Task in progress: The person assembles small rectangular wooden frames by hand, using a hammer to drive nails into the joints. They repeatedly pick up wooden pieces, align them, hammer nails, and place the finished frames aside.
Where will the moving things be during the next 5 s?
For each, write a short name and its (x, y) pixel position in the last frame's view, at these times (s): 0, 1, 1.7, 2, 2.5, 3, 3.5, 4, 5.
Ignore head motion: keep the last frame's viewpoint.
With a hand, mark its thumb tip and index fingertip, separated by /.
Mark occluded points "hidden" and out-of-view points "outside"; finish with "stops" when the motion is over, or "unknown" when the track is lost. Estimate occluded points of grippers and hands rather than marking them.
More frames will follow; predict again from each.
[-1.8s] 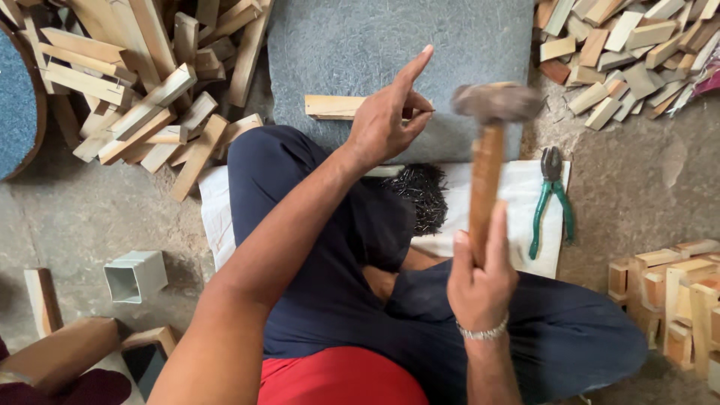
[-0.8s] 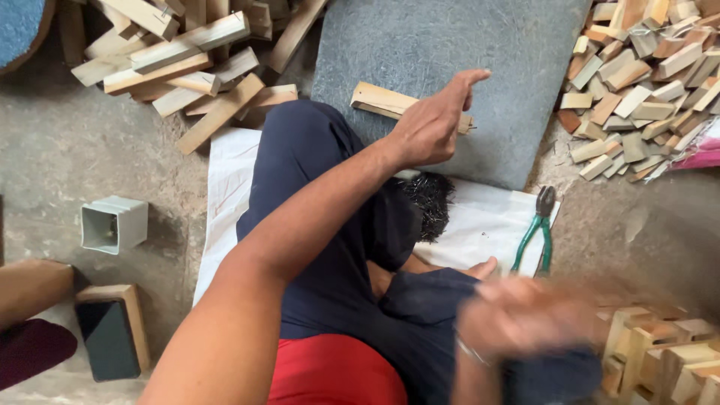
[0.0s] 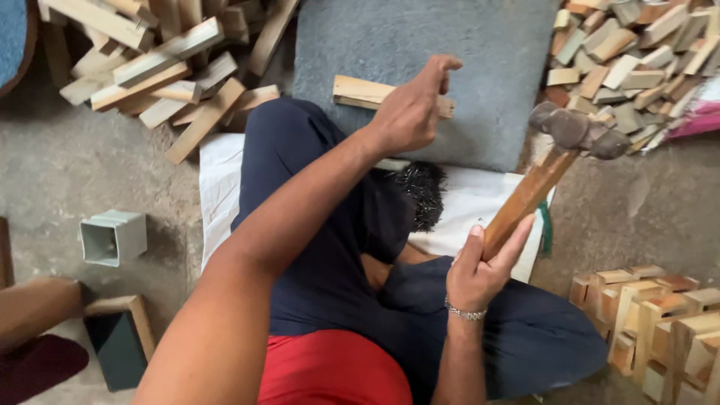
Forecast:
hammer with wooden handle: (540, 180) (475, 166) (485, 171) stops
rectangular wooden frame: (393, 99) (582, 279) (527, 302) (526, 305) (540, 344) (520, 368) (501, 338) (500, 324) (497, 315)
left hand: (430, 109)/(457, 65) (512, 278)/(544, 241) (484, 247)/(506, 183) (489, 295)/(519, 223) (497, 366)/(543, 323) (486, 349)/(534, 330) (444, 305)/(521, 248) (453, 288)/(509, 257) (444, 224)/(495, 205)
right hand: (476, 230)/(527, 213) (448, 205)/(466, 195) outside/(592, 353) (579, 398)/(569, 332) (557, 340)/(544, 293) (558, 370)/(547, 314) (490, 360)/(523, 348) (481, 352)/(514, 345) (473, 367)/(480, 378)

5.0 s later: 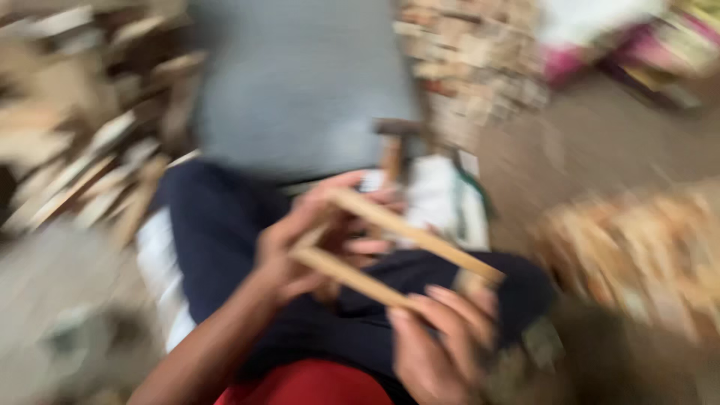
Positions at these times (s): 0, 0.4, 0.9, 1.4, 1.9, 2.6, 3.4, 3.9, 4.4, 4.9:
hammer with wooden handle: (391, 166) (391, 166) (391, 166) (391, 166) (391, 166) (400, 204) (401, 214) stops
rectangular wooden frame: (396, 253) (406, 285) outside outside hidden hidden hidden hidden hidden hidden
long pale wooden strip: hidden hidden hidden hidden hidden (128, 85) (323, 154) (312, 152) (308, 138) (292, 109)
short pale wooden block: hidden hidden hidden hidden hidden hidden hidden (443, 94) (375, 149) (361, 140)
left hand: (318, 197)/(364, 175) (376, 223)/(399, 209) (379, 199)/(381, 184) (380, 207)/(381, 196) (251, 118)/(245, 105) (70, 77)/(69, 63) (333, 114)/(334, 91) (338, 119)/(341, 109) (355, 147)/(356, 131) (339, 121)/(341, 101)
right hand: (401, 308)/(404, 310) (434, 354)/(434, 334) outside (713, 284)/outside (454, 237)/(473, 217) (378, 237)/(406, 213) (453, 115)/(451, 108) (440, 98)/(447, 75) (375, 156)/(377, 136) (356, 148)/(364, 128)

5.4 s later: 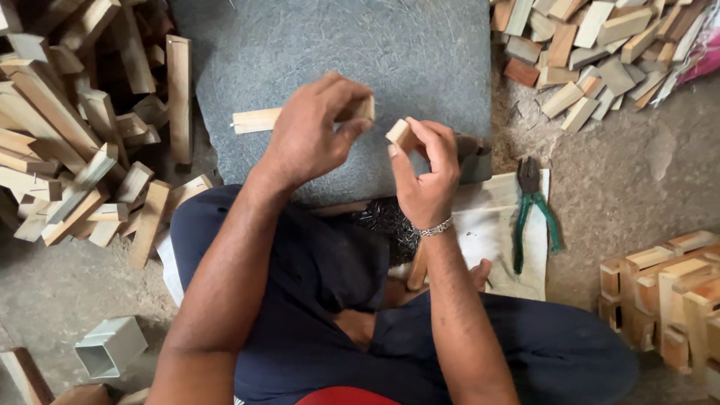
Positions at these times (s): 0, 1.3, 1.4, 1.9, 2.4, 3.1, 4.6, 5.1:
hammer with wooden handle: (449, 200) (449, 200) (449, 200) (449, 200) (462, 195) (463, 185) (447, 207) (447, 207)
long pale wooden strip: (304, 116) (327, 117) (326, 117) (324, 126) (319, 127) (329, 126) (397, 137) (345, 141)
short pale wooden block: (401, 134) (391, 137) (392, 138) (389, 142) hidden hidden (347, 109) hidden
left hand: (366, 126)/(367, 96) (387, 148)/(393, 113) (387, 148)/(393, 114) (386, 150)/(393, 121) (382, 140)/(379, 134) (381, 137)/(381, 135) (357, 110)/(341, 74) (364, 158)/(363, 127)
right hand: (395, 146)/(409, 119) (393, 140)/(395, 111) (392, 140)/(396, 111) (400, 156)/(411, 126) (432, 236)/(430, 221) (426, 257)/(438, 254) (427, 186)/(450, 155) (474, 123)/(478, 99)

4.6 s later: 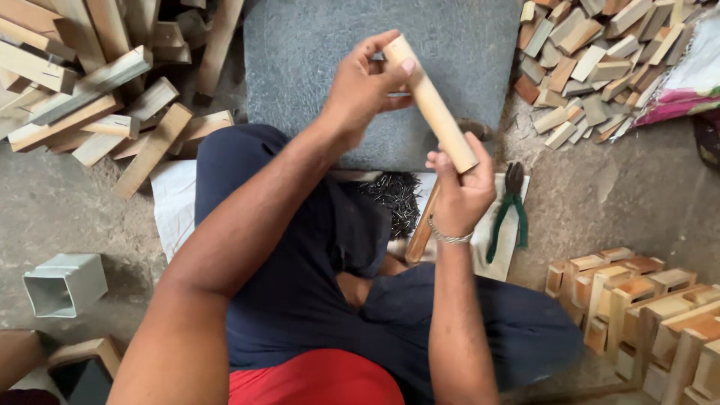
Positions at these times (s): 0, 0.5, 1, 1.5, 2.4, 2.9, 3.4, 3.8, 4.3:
long pale wooden strip: (431, 104) (397, 92) (412, 73) (390, 75) (365, 81) (363, 62) (365, 61) stops
short reddish wooden block: (526, 90) (526, 90) (513, 116) (495, 151) (425, 118) (426, 104) (422, 100) (424, 99) (431, 100)
left hand: (413, 66)/(395, 34) (411, 108)/(424, 78) (415, 89)/(428, 47) (403, 90)/(411, 64) (406, 108)/(414, 96) (411, 103)/(422, 79) (414, 104)/(428, 76) stops
right hand: (444, 153)/(466, 133) (483, 117)/(492, 97) (518, 103)/(537, 86) (491, 159)/(503, 138) (416, 118)/(433, 92) (416, 108)/(429, 77) (413, 106)/(428, 75) (412, 109)/(429, 74) (415, 105)/(434, 72)

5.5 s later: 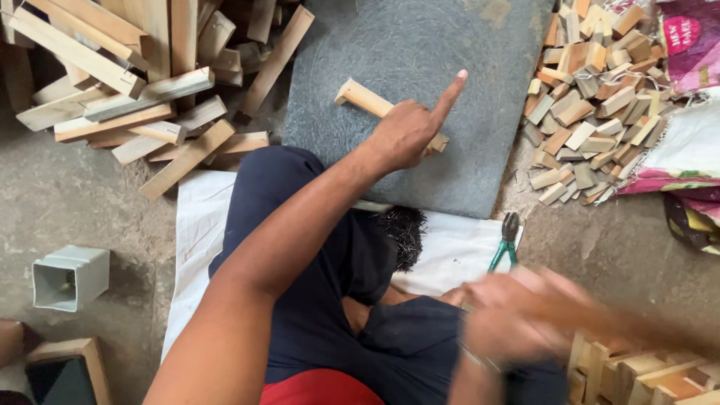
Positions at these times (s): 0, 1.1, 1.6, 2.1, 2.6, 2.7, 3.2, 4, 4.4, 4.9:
hammer with wooden handle: (608, 323) (469, 230) (449, 231) (444, 224) (447, 232) (447, 234) (444, 227) stops
long pale wooden strip: (394, 116) (414, 133) (427, 148) (423, 149) (423, 149) (423, 149) (424, 139) (415, 129) (404, 130) (401, 119)
short pale wooden block: (342, 97) hidden (467, 170) (461, 172) (461, 172) (461, 172) (465, 175) (462, 147) (445, 156) (446, 154)
short reddish wooden block: hidden hidden (400, 123) (393, 123) (393, 123) (393, 123) hidden hidden (375, 80) (379, 62)
long tan wooden strip: (276, 62) (276, 62) (276, 62) (282, 63) (356, 69) (376, 86) (384, 55) (388, 53) (415, 111) (416, 108)
left hand: (426, 146)/(456, 74) (454, 166)/(468, 140) (395, 120)/(388, 121) (305, 64)/(294, 45) (337, 42)/(362, 24) (356, 49)/(384, 33) (368, 27)/(403, 20) (386, 29)/(409, 20) (440, 135)/(453, 118) (439, 140)/(449, 127)
right hand: (515, 269)/(536, 266) (433, 249)/(439, 247) (419, 238)/(424, 243) (409, 232)/(415, 234) (422, 239)/(445, 239) (433, 235)/(467, 230) (455, 168)/(468, 160) (449, 155)/(473, 131) (436, 159)/(454, 146) (440, 152)/(454, 132)

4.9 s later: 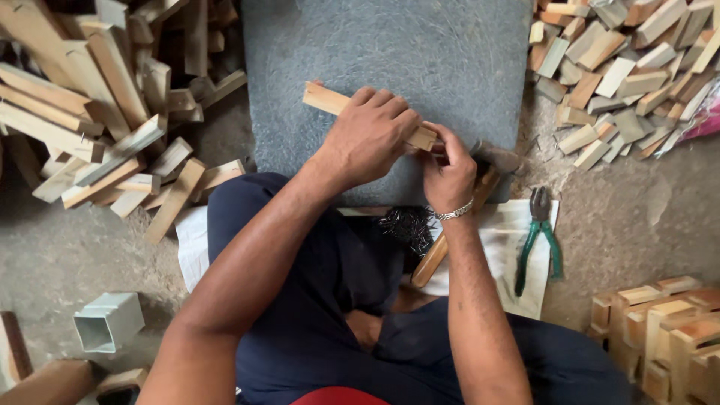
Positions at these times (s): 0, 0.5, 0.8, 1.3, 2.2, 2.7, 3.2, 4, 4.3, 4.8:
hammer with wooden handle: (461, 216) (461, 216) (461, 216) (461, 216) (464, 211) (627, 246) (505, 230) (448, 225) (437, 227) (477, 232)
long pale wooden strip: (369, 126) (360, 113) (361, 116) (361, 116) (363, 121) (365, 131) (359, 138) (305, 163) (338, 118) (366, 143)
short pale wooden block: (425, 149) (423, 147) (421, 148) (423, 148) hidden hidden hidden hidden (301, 72) hidden
short reddish wooden block: (316, 84) (315, 78) (321, 79) (322, 81) (310, 103) (304, 115) (294, 124) (339, 166) (352, 178) (412, 175)
long tan wooden strip: (369, 116) (382, 111) (386, 113) (387, 113) (371, 115) (361, 125) (351, 134) (307, 163) (310, 144) (371, 142)
left hand: (405, 141)/(412, 124) (419, 150)/(428, 126) (416, 150)/(430, 129) (420, 152)/(432, 128) (417, 152)/(424, 129) (418, 153)/(430, 76) (419, 147)/(422, 57) (385, 168)/(397, 117) (309, 100)/(288, 71) (347, 118)/(319, 85)
right hand: (424, 146)/(430, 122) (419, 150)/(430, 122) (421, 150)/(431, 122) (420, 148)/(432, 121) (443, 230)/(460, 221) (507, 303)/(524, 276) (475, 277)/(491, 271) (415, 253)/(433, 239) (412, 246)/(423, 239) (406, 196)/(447, 166)

